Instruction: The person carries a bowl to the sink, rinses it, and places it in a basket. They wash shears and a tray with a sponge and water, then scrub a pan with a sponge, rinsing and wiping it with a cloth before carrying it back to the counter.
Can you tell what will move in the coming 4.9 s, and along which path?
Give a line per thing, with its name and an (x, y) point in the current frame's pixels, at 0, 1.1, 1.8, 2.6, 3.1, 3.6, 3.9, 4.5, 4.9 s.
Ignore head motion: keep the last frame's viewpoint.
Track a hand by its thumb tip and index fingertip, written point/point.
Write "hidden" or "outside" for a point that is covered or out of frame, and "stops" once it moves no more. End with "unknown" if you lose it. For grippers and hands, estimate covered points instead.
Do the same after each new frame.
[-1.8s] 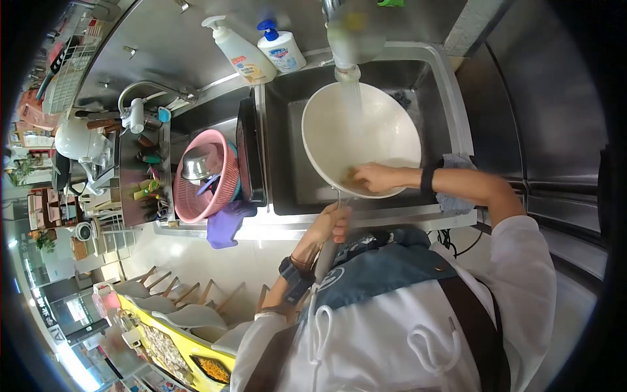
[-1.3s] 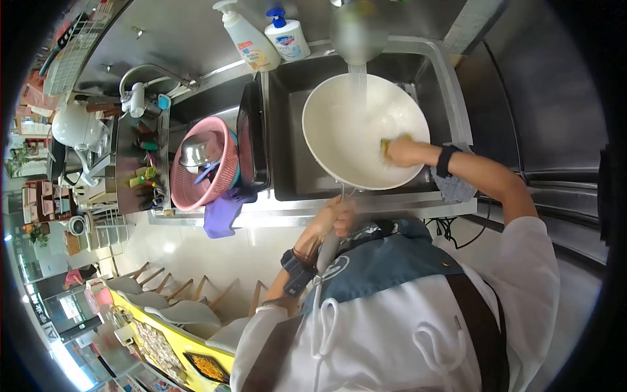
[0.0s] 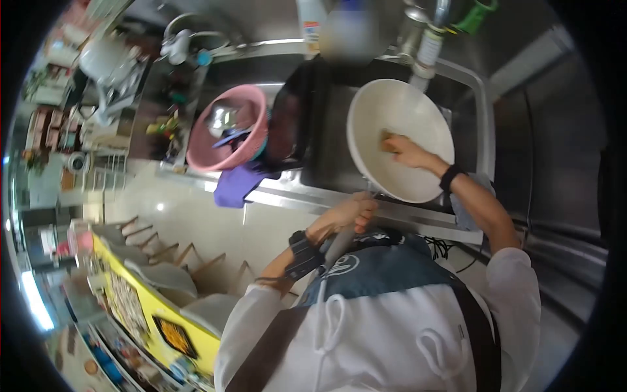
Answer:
white frying pan: (400, 140) (410, 140) (424, 132) (371, 116) (389, 117) (418, 142) (418, 140) (436, 158) (417, 148)
yellow sponge: (387, 141) (364, 155) (384, 159) (438, 133) (373, 171) (418, 91) (387, 182) (393, 105) (444, 150)
left hand: (376, 203)/(372, 205) (379, 203)/(376, 204) (385, 198)/(381, 196) (353, 184)/(345, 184) (366, 190)/(362, 193) (381, 209)/(376, 211) (379, 207)/(376, 208) (384, 216)/(380, 217) (372, 210)/(368, 212)
right hand: (394, 155)/(388, 148) (373, 165)/(363, 158) (383, 161)/(384, 162) (433, 144)/(434, 142) (377, 175)/(372, 170) (404, 109)/(405, 93) (394, 191)/(386, 188) (406, 122)/(397, 117) (431, 170)/(430, 165)

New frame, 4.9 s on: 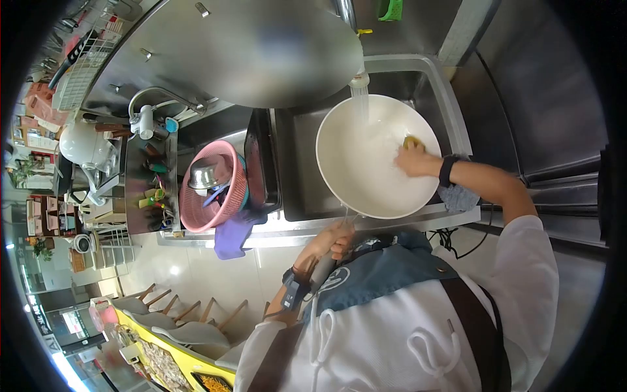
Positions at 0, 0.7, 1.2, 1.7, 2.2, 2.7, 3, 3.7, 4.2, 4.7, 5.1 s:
white frying pan: (378, 156) (367, 148) (354, 149) (359, 150) (348, 147) (318, 143) (320, 145) (412, 121) (427, 126) (423, 129) (398, 125)
yellow sponge: (412, 144) (374, 179) (374, 151) (382, 145) (396, 173) (399, 148) (405, 143) (423, 162) (426, 108) (375, 112) (344, 146)
left hand: (352, 228)/(350, 231) (350, 221)/(347, 222) (346, 220)/(344, 220) (348, 220)/(347, 217) (345, 214)/(344, 216) (319, 218)/(312, 219) (325, 218)/(320, 222) (385, 193)/(380, 195) (392, 183)/(388, 192) (386, 187)/(378, 197) (369, 192)/(362, 198)
right hand: (406, 168)/(405, 164) (376, 175)/(374, 171) (376, 154)/(375, 142) (386, 158)/(382, 148) (400, 170)/(395, 171) (405, 147)/(398, 143) (411, 146)/(402, 139) (429, 173)/(432, 170) (431, 126)/(429, 118) (379, 115)/(380, 113) (343, 151)/(345, 142)

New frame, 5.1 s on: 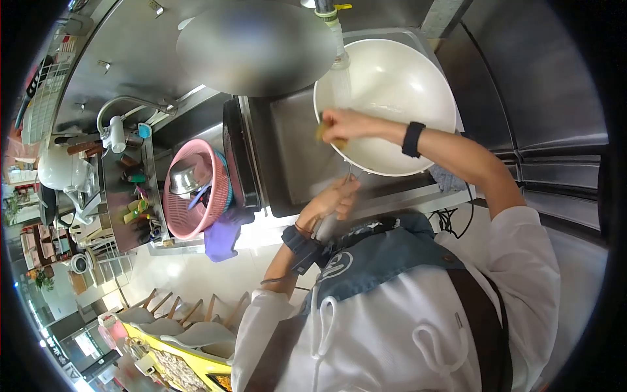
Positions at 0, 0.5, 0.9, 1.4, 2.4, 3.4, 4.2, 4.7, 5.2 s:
white frying pan: (385, 108) (372, 117) (372, 112) (376, 120) (370, 138) (289, 130) (347, 131) (355, 129) (356, 124)
yellow sponge: (327, 133) (363, 168) (386, 163) (356, 170) (356, 73) (337, 109) (405, 44) (398, 36) (398, 36)
left hand: (359, 183)/(352, 189) (353, 195)/(348, 197) (356, 196)/(351, 198) (358, 204)/(352, 204) (353, 219)/(348, 222) (310, 219)/(303, 222) (340, 200)/(335, 204) (346, 204)/(343, 206) (332, 206)/(330, 213)
right hand: (327, 139)/(328, 129) (370, 173)/(366, 171) (394, 168)/(393, 166) (368, 177)/(353, 174) (350, 78)/(343, 70) (341, 111)/(334, 100) (408, 36)/(406, 36) (396, 110)/(397, 107) (407, 94)/(410, 93)

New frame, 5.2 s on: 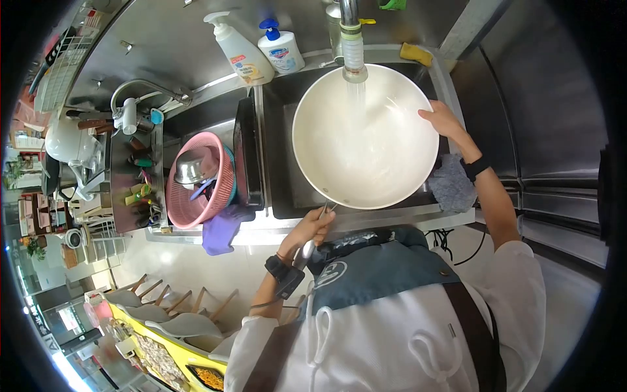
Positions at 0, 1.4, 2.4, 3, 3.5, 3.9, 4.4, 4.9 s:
white frying pan: (365, 136) (306, 126) (370, 172) (325, 140) (322, 146) (350, 162) (366, 164) (367, 161)
left hand: (333, 213)/(330, 220) (315, 233)/(310, 235) (330, 241)/(335, 250) (336, 217)/(331, 222) (324, 234)/(316, 229) (309, 236)/(303, 233) (313, 234)/(309, 226) (313, 236)/(308, 229)
right hand: (419, 112)/(422, 112) (361, 87)/(352, 80) (422, 141)/(415, 136) (343, 59)/(336, 49) (327, 66)/(318, 61) (362, 58)/(355, 47) (492, 159)/(498, 144) (456, 199)/(462, 179)

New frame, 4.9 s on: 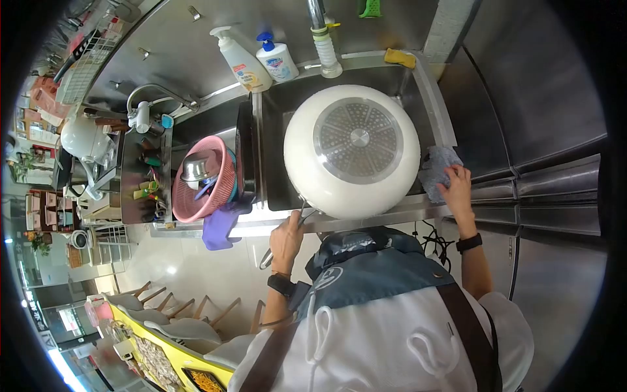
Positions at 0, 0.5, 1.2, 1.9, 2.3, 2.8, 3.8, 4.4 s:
white frying pan: (352, 151) (360, 149) (386, 159) (384, 153) (404, 139) (408, 138) (391, 139) (414, 136)
grey cloth: (440, 172) (449, 166) (344, 104) (442, 140) (365, 184) (387, 149) (469, 141) (478, 148)
left hand: (302, 224)/(298, 216) (311, 220)/(308, 213) (322, 216)/(319, 207) (320, 213)/(318, 203) (340, 205)/(335, 194) (344, 201)/(341, 191) (332, 203)/(330, 193) (350, 199)/(345, 192)
right hand: (445, 187)/(449, 167) (463, 171)/(469, 157) (359, 120)/(361, 112) (449, 139)/(450, 133) (387, 214)/(379, 201) (400, 194)/(403, 174) (475, 147)/(480, 144) (482, 161)/(488, 145)

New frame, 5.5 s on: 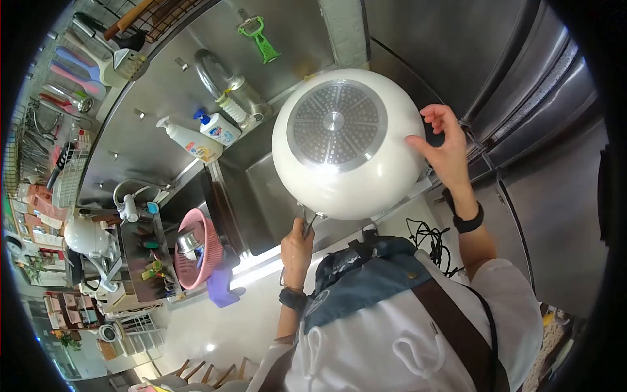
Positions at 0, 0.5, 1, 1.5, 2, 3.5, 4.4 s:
white frying pan: (349, 143) (335, 180) (325, 191) (341, 158) (255, 118) (442, 303) outside
left hand: (310, 227)/(303, 224) (287, 263)/(280, 258) (278, 268)/(270, 271) (297, 246)/(288, 248) (289, 248)/(289, 251) (351, 353)/(349, 353) outside
right hand: (411, 138)/(424, 114) (426, 155)/(442, 139) (428, 185)/(449, 167) (433, 144)/(457, 121) (397, 179)/(400, 142) (452, 349)/(465, 339) outside

